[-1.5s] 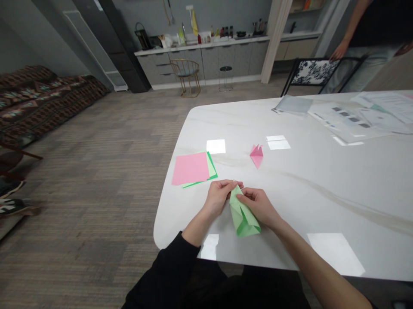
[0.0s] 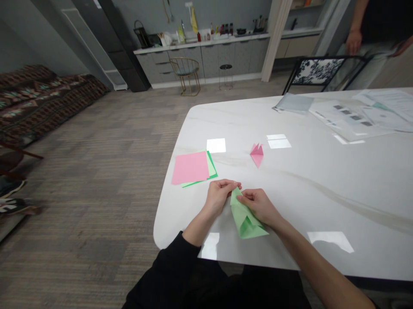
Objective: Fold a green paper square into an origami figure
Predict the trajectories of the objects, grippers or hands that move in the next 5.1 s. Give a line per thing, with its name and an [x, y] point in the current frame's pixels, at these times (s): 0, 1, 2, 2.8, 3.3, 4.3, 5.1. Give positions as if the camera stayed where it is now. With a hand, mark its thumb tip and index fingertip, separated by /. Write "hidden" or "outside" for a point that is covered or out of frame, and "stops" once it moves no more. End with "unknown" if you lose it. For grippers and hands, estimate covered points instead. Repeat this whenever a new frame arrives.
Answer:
left hand: [239, 183]/[239, 185] [243, 187]/[240, 188] [242, 187]/[238, 190] [242, 188]/[239, 191] stops
right hand: [237, 197]/[241, 205] [240, 191]/[242, 198] stops

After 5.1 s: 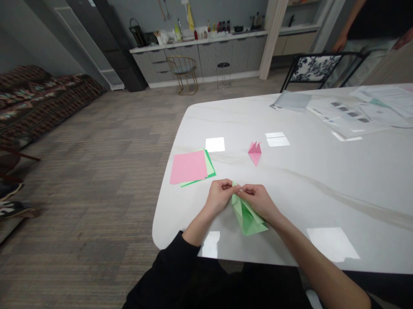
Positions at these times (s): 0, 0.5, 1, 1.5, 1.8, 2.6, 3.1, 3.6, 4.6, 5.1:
left hand: [242, 187]/[238, 190] [241, 186]/[232, 194] [241, 187]/[232, 195] [240, 186]/[234, 194] [240, 187]/[233, 191] [239, 189]/[230, 196] stops
right hand: [237, 192]/[238, 198] [238, 193]/[242, 201] [239, 192]/[243, 199] [239, 190]/[243, 200] [238, 190]/[241, 197] [239, 194]/[244, 202] [236, 195]/[244, 191] [239, 196]/[243, 195] [241, 186]/[244, 192] [240, 189]/[247, 195]

